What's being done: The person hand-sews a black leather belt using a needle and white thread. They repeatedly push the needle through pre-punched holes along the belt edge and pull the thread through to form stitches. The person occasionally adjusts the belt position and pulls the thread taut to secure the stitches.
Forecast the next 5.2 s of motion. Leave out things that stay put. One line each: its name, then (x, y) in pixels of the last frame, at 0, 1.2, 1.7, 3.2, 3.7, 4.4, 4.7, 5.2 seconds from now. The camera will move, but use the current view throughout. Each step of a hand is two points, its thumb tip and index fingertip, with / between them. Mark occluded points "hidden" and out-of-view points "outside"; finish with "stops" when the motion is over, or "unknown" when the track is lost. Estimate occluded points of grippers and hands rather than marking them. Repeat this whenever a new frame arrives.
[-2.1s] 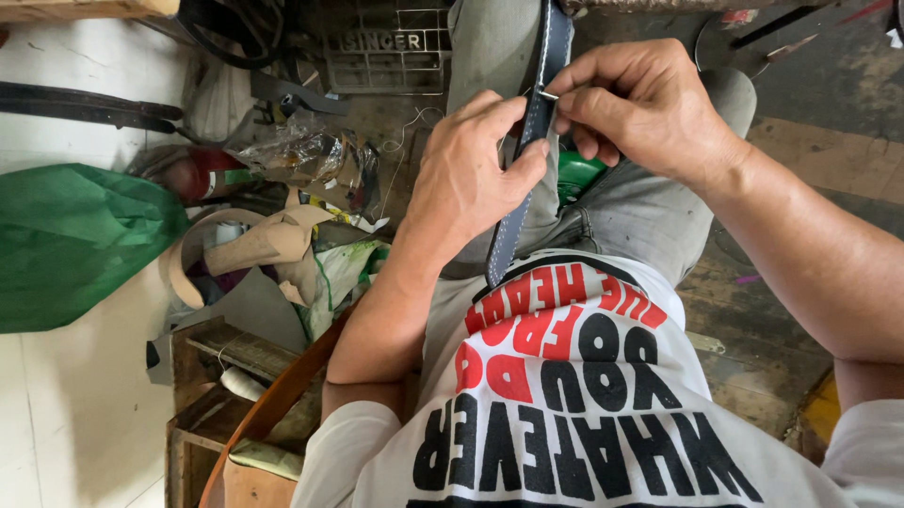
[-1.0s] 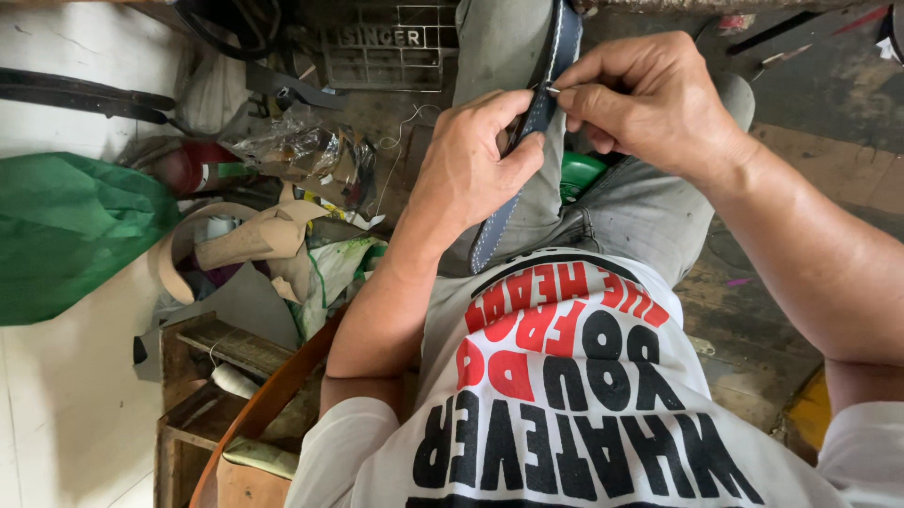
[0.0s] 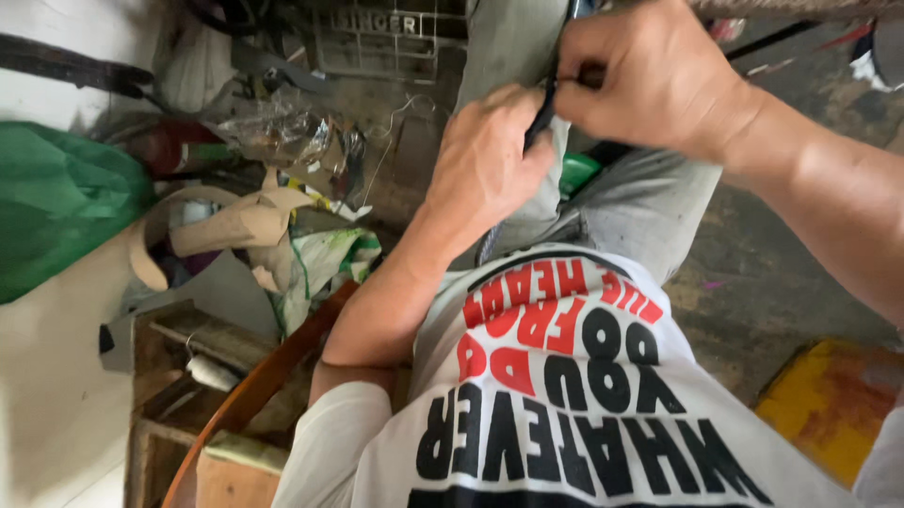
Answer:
black leather belt: (541, 119) (554, 120) (570, 118) (544, 122) (552, 116) (553, 127) (565, 129) (572, 123)
stitching awl needle with dark handle: (568, 80) (574, 81) (595, 69) (580, 117) (589, 86) (586, 89) (597, 134) (642, 104)
white thread: hidden (545, 79) (554, 79) (543, 99) (541, 98) (503, 87) (530, 79) (525, 78)
left hand: (545, 131)/(534, 130) (519, 103)/(532, 130) (546, 98)/(554, 69) (521, 144)/(514, 156) (523, 145)/(525, 136) (456, 101)/(466, 91) (514, 83)/(521, 70) (564, 152)/(552, 113)
right hand: (578, 85)/(592, 93) (569, 82)/(579, 95) (577, 78)/(584, 62) (568, 124)/(568, 99) (580, 85)/(575, 85) (558, 100)/(583, 100) (570, 135)/(596, 141) (632, 112)/(651, 107)

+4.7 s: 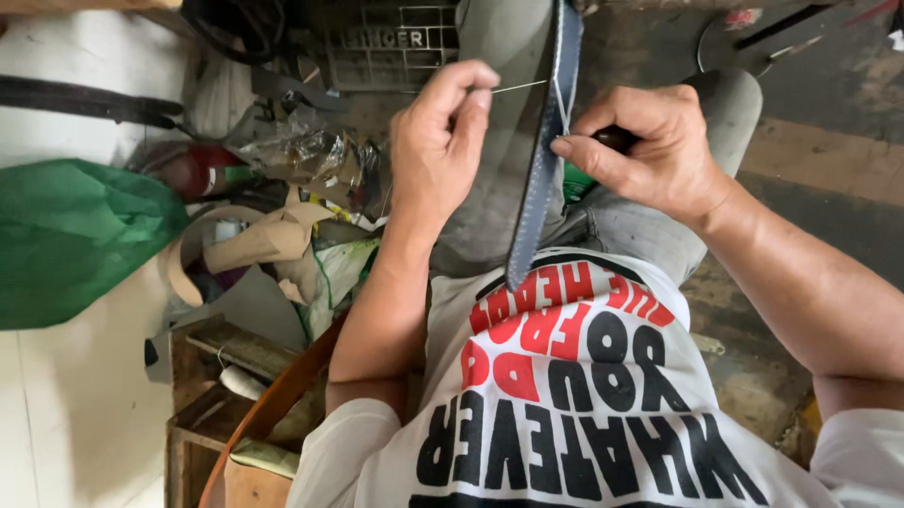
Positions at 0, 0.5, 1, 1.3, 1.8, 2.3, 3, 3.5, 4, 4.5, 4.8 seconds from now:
stitching awl needle with dark handle: (582, 138) (628, 104) (589, 104) (584, 93) (566, 79) (586, 76) (559, 88) (554, 89) (561, 77) (572, 77) (580, 110)
white thread: (508, 89) (503, 89) (503, 89) (500, 91) (504, 92) (516, 144) (523, 102) (511, 115) (532, 85) (539, 88) (540, 96)
left hand: (490, 95)/(497, 81) (545, 160)/(533, 121) (540, 160)/(533, 126) (540, 159)/(538, 112) (538, 168)/(540, 106) (485, 168)/(490, 158) (526, 105)/(536, 91) (505, 129)/(522, 119) (504, 106)/(518, 126) (527, 101)/(539, 73) (510, 124)/(530, 131)
right hand: (554, 141)/(581, 145) (619, 112)/(637, 106) (582, 116)/(590, 109) (579, 100)/(582, 97) (579, 84)/(576, 87) (591, 89)/(589, 88) (572, 86)/(560, 85) (552, 88)/(565, 98) (557, 84)/(567, 98) (559, 97)/(565, 84) (571, 124)/(565, 109)

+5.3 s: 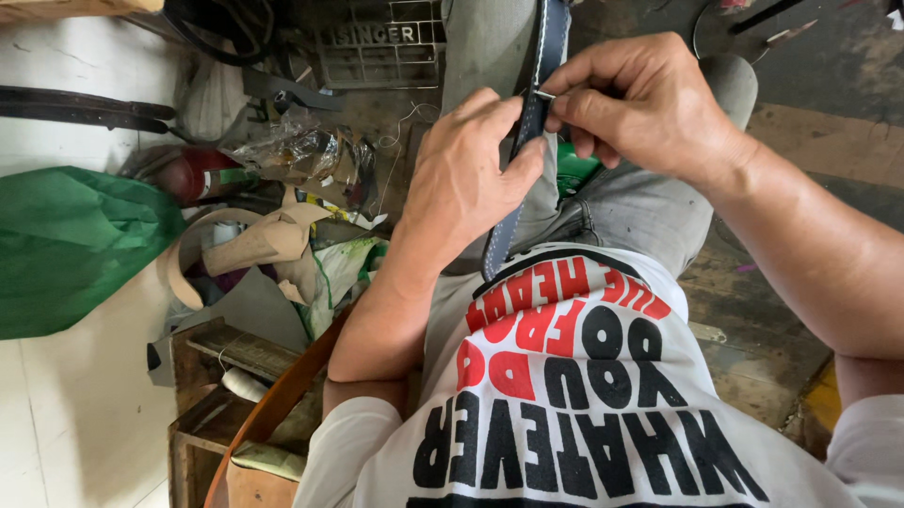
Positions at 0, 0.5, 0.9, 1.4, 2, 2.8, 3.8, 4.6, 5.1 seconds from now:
black leather belt: (533, 121) (518, 123) (520, 123) (495, 79) (494, 93) (524, 92) (526, 119) (511, 100) (501, 96)
stitching awl needle with dark handle: (554, 97) (537, 89) (550, 91) (523, 44) (533, 53) (530, 44) (550, 90) (534, 74) (519, 64)
white thread: (524, 93) (521, 95) (519, 96) (517, 76) (514, 51) (485, 52) (523, 75) (486, 119) (490, 109)
left hand: (539, 142)/(510, 145) (519, 142)/(506, 142) (538, 158)/(514, 136) (475, 113)/(478, 100) (488, 120)/(478, 106) (472, 60)/(488, 60) (472, 100)/(498, 103) (514, 117)/(488, 118) (508, 110)/(487, 116)
right hand: (557, 98)/(541, 98) (547, 97)/(545, 97) (554, 100)/(548, 99) (528, 52)/(529, 54) (540, 55)/(536, 52) (535, 49)/(543, 60) (538, 108)/(549, 94) (540, 75)/(529, 86) (536, 76)/(533, 78)

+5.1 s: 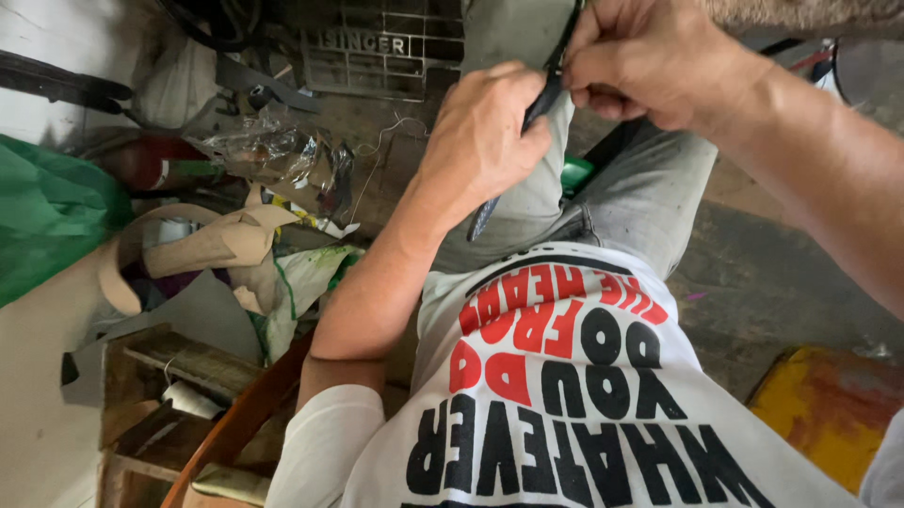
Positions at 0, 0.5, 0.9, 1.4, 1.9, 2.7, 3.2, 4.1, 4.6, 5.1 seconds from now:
black leather belt: (545, 99) (551, 106) (560, 116) (560, 118) (555, 132) (554, 110) (543, 108) (556, 122) stops
stitching awl needle with dark handle: (565, 71) (580, 67) (577, 74) (580, 68) (584, 127) (577, 87) (562, 78) (570, 84) (581, 79) (591, 106)
white thread: (538, 108) (550, 95) (561, 84) (567, 93) (570, 113) hidden hidden hidden hidden (563, 90)
left hand: (551, 114)/(528, 118) (521, 118)/(517, 127) (540, 89)/(557, 89) (530, 97)/(545, 113) (532, 90)/(557, 90) (556, 132)/(553, 128) (547, 132)/(524, 132) (526, 83)/(543, 86) (548, 98)/(557, 93) (541, 119)/(551, 128)
right hand: (578, 84)/(578, 85) (592, 80)/(582, 52) (576, 72)/(581, 87) (572, 72)/(590, 83) (570, 131)/(578, 114) (590, 94)/(574, 97) (571, 92)/(578, 94) (574, 81)/(576, 104) (575, 80)/(580, 86) (585, 119)/(578, 105)

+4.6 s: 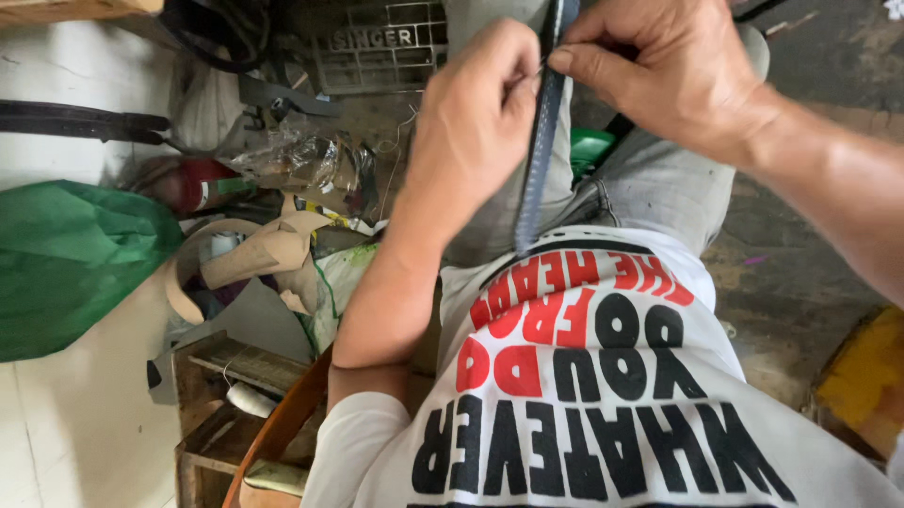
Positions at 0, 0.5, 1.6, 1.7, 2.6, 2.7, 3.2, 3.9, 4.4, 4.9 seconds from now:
black leather belt: (549, 102) (549, 101) (534, 96) (534, 95) (533, 95) (535, 96) (530, 104) (550, 103) (550, 108) (542, 112)
stitching awl needle with dark handle: (568, 51) (579, 79) (556, 71) (556, 70) (557, 68) (559, 67) (550, 65) (555, 66) (567, 57) (576, 106)
left hand: (525, 80)/(529, 75) (519, 103)/(531, 112) (531, 118)/(542, 91) (533, 119)/(540, 96) (534, 116)/(545, 94) (536, 114)/(534, 102) (535, 120)/(519, 110) (510, 90)/(522, 89) (523, 77)/(528, 105) (505, 106)/(522, 110)
right hand: (560, 53)/(568, 58) (574, 94)/(564, 80) (570, 75)/(555, 69) (568, 75)/(555, 71) (570, 69)/(559, 73) (572, 71)/(564, 85) (569, 78)/(561, 75) (557, 67)/(568, 84) (553, 66)/(573, 78) (563, 127)/(566, 105)

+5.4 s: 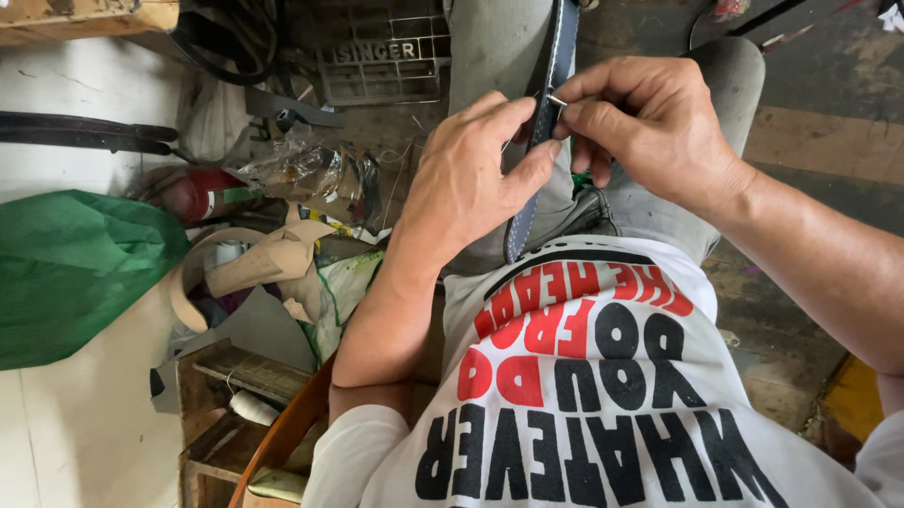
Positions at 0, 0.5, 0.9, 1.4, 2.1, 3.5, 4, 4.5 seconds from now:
black leather belt: (544, 124) (529, 126) (534, 136) (540, 122) (536, 130) (524, 137) (543, 125) (544, 126)
stitching awl needle with dark handle: (561, 103) (546, 97) (560, 95) (549, 89) (552, 96) (537, 106) (554, 105) (557, 104)
white thread: (535, 95) (528, 103) (522, 109) (518, 98) (520, 115) hidden (520, 106) hidden
left hand: (555, 145)/(528, 135) (530, 147)/(517, 141) (525, 134)/(515, 119) (495, 133)/(509, 129) (506, 126)/(515, 115) (531, 156)/(516, 155) (497, 155)/(503, 163) (494, 120)/(509, 124)
right hand: (568, 108)/(559, 111) (562, 102)/(554, 105) (559, 113)/(561, 103) (545, 92)/(560, 115) (546, 99)/(556, 95) (557, 106)/(551, 110) (563, 106)/(566, 119) (553, 110)/(560, 120)

